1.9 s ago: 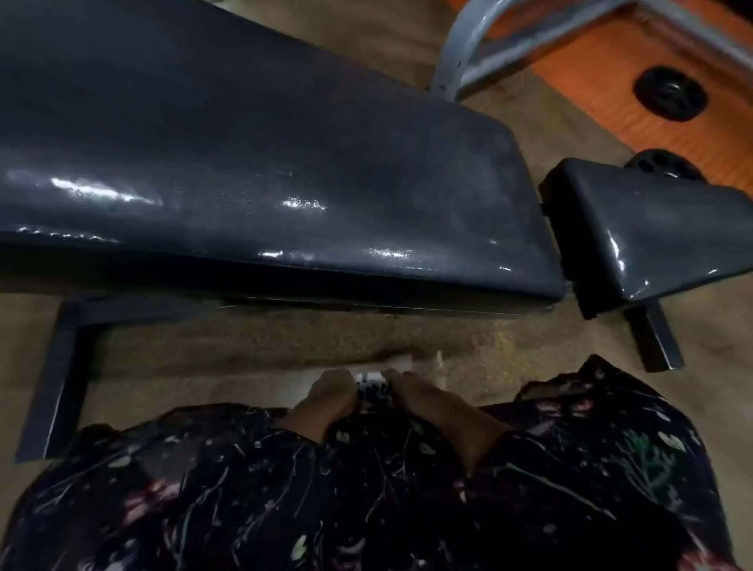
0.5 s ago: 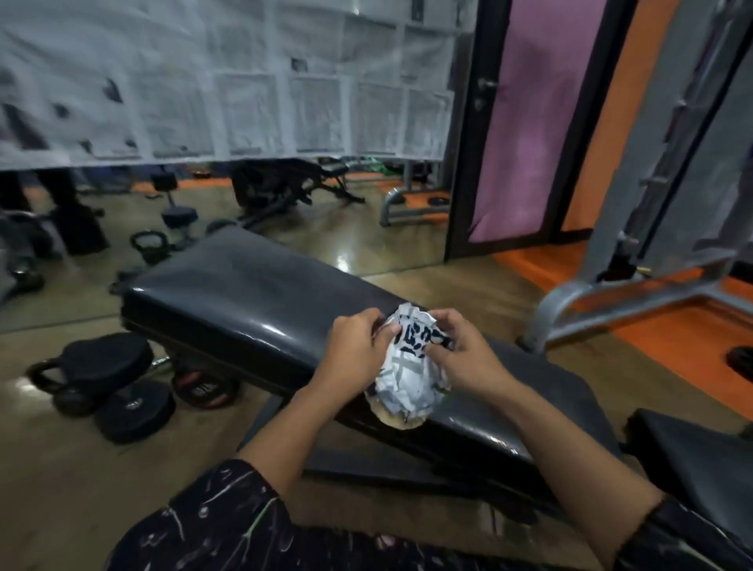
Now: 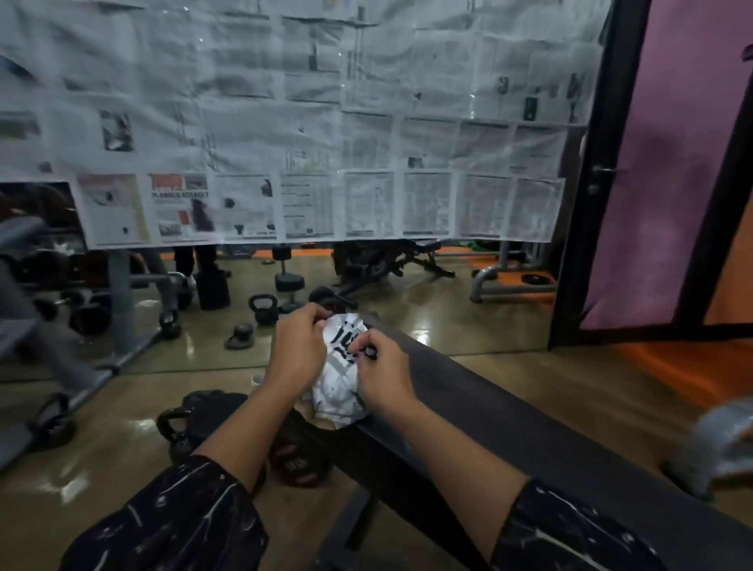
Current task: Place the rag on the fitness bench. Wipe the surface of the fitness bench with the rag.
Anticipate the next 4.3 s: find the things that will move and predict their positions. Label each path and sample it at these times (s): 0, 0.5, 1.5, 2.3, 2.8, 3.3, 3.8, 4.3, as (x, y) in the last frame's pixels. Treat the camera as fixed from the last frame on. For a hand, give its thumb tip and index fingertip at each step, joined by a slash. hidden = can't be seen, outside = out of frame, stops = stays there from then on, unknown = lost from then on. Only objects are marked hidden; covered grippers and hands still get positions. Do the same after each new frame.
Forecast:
white and black patterned rag: (338, 371) (329, 370) (337, 391) (317, 364) (317, 370) (311, 365) (337, 349) (338, 343)
left hand: (319, 317)/(326, 315) (320, 337)/(327, 321) (371, 400)/(366, 365) (346, 359)/(345, 338) (346, 370)/(337, 343) (339, 361)/(334, 339) (363, 350)/(360, 332) (359, 343)/(356, 326)
right hand: (367, 356)/(353, 353) (327, 359)/(320, 343) (427, 446)/(427, 406) (430, 447)/(426, 410) (431, 446)/(427, 410) (432, 448)/(427, 410) (444, 438)/(436, 401) (460, 445)/(449, 411)

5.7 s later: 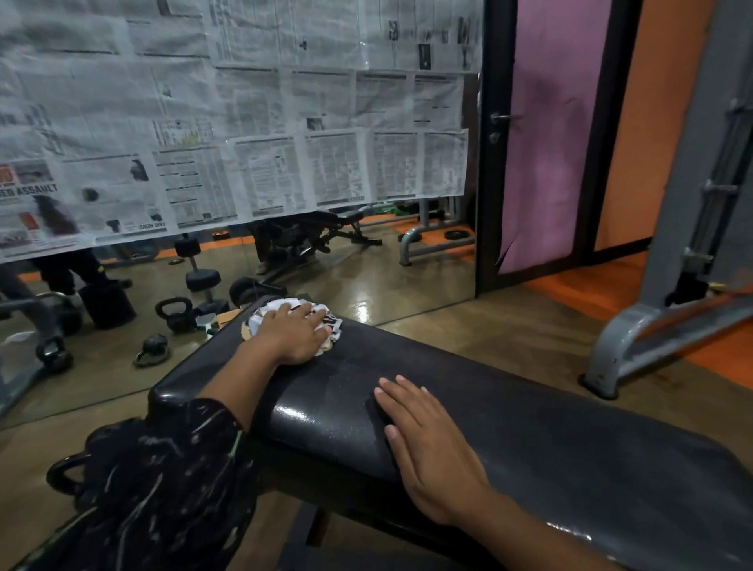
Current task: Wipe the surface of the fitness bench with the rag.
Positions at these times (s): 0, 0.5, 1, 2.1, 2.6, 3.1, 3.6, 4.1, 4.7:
white and black patterned rag: (293, 326) (317, 335) (316, 331) (319, 333) (328, 346) (309, 355) (307, 380) (299, 387) (254, 371)
left hand: (327, 325)/(324, 304) (351, 334)/(350, 315) (350, 334)/(348, 316) (357, 332)/(357, 316) (364, 348)/(362, 326) (346, 352)/(345, 328) (348, 375)/(350, 348) (338, 381)/(341, 353) (293, 363)/(297, 341)
right hand: (390, 422)/(378, 387) (389, 423)/(375, 390) (391, 425)/(377, 390) (413, 422)/(398, 389) stops

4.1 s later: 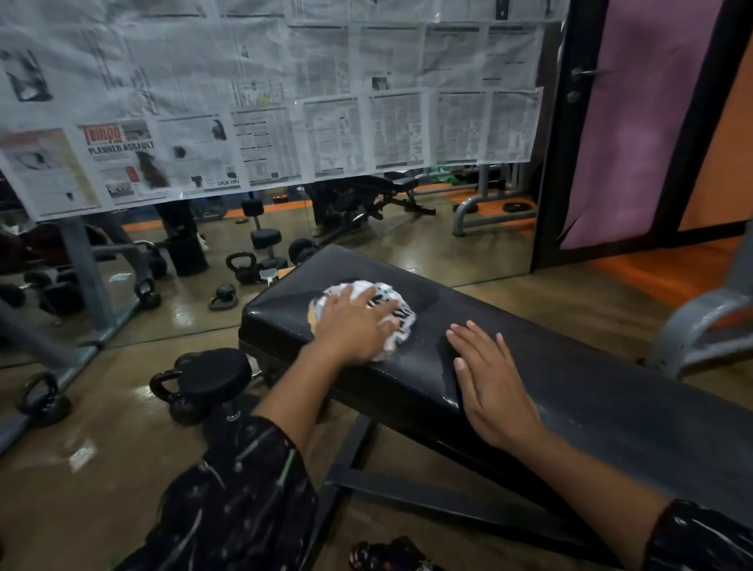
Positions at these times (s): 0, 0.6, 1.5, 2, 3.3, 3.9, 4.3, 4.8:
white and black patterned rag: (361, 318) (324, 302) (385, 328) (401, 339) (381, 327) (412, 342) (391, 317) (390, 310)
left hand: (396, 315)/(399, 294) (357, 298)/(360, 281) (419, 327)/(424, 306) (440, 343)/(444, 321) (415, 328)/(399, 294) (447, 343)/(439, 310) (420, 315)/(410, 289) (420, 310)/(412, 283)
right hand: (461, 357)/(449, 330) (463, 355)/(450, 328) (464, 356)/(451, 327) (466, 355)/(453, 326) (469, 354)/(458, 324) (472, 351)/(460, 321) (499, 379)/(484, 349) (504, 379)/(489, 350)

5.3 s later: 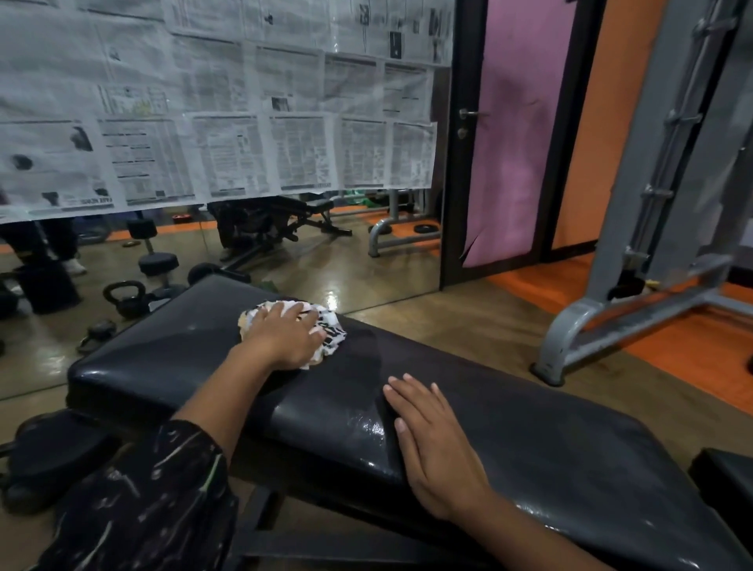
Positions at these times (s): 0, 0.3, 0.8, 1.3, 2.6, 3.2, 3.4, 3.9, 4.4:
white and black patterned rag: (293, 332) (347, 340) (360, 343) (354, 342) (364, 386) (385, 434) (420, 401) (434, 410) (448, 397)
left hand: (320, 332)/(313, 308) (375, 340)/(370, 321) (389, 345)/(382, 323) (382, 341)/(376, 322) (247, 327)/(256, 318) (314, 344)/(317, 341) (313, 345)/(316, 342) (311, 345)/(315, 346) (311, 346)/(315, 348)
right hand: (401, 416)/(386, 384) (401, 417)/(387, 384) (402, 415)/(390, 382) (405, 412)/(396, 379) (325, 395)/(313, 362) (358, 446)/(335, 406) (392, 396)/(384, 362) (407, 403)/(396, 373) (423, 393)/(409, 368)

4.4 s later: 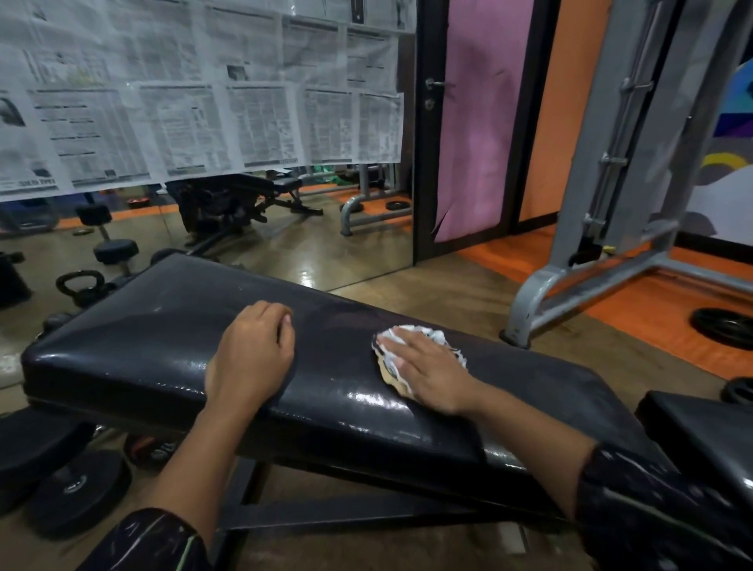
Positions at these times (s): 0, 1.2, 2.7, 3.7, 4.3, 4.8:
white and black patterned rag: (419, 359) (403, 328) (407, 326) (444, 337) (440, 345) (452, 350)
left hand: (282, 318)/(286, 320) (319, 355)/(324, 343) (320, 354)/(326, 341) (369, 368)/(364, 370) (381, 398)/(362, 368) (378, 397)/(359, 367)
right hand: (395, 357)/(381, 335) (375, 319)/(370, 304) (377, 311)/(374, 305) (417, 324)/(412, 314) (410, 335)/(406, 318) (427, 340)/(419, 322)

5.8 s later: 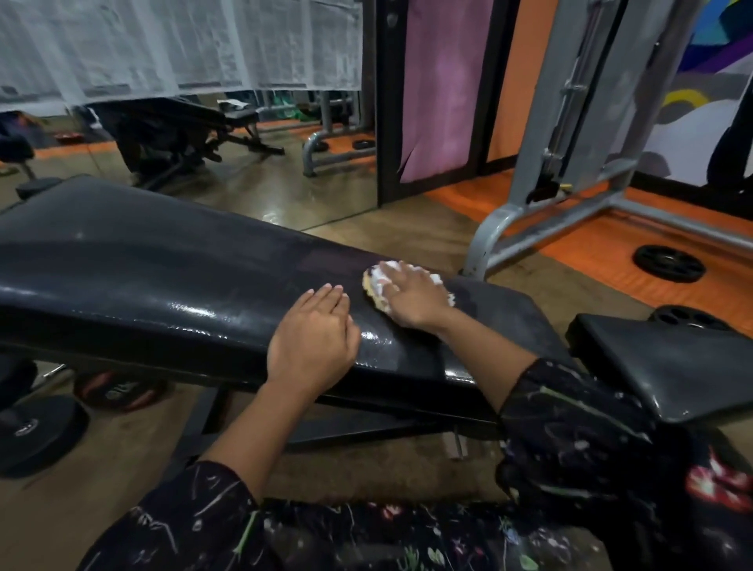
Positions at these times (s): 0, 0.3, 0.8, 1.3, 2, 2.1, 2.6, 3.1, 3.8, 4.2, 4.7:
white and black patterned rag: (407, 290) (425, 319) (465, 328) (450, 327) (400, 312) (398, 332) (404, 308) (418, 297) (479, 309) (455, 309) (458, 299)
left hand: (347, 323)/(338, 309) (330, 312)/(330, 302) (334, 321)/(331, 307) (331, 320)/(326, 306) (334, 321)/(327, 306) (334, 320)/(328, 305) (337, 322)/(332, 311) (364, 313)/(355, 313) stops
right hand: (378, 285)/(380, 264) (406, 306)/(399, 285) (442, 310)/(435, 294) (424, 309)/(418, 292) (374, 296)/(371, 274) (374, 319)/(372, 291) (382, 303)/(378, 285) (399, 294)/(395, 273) (468, 300)/(457, 285) (438, 306)/(424, 289) (440, 295)/(428, 284)

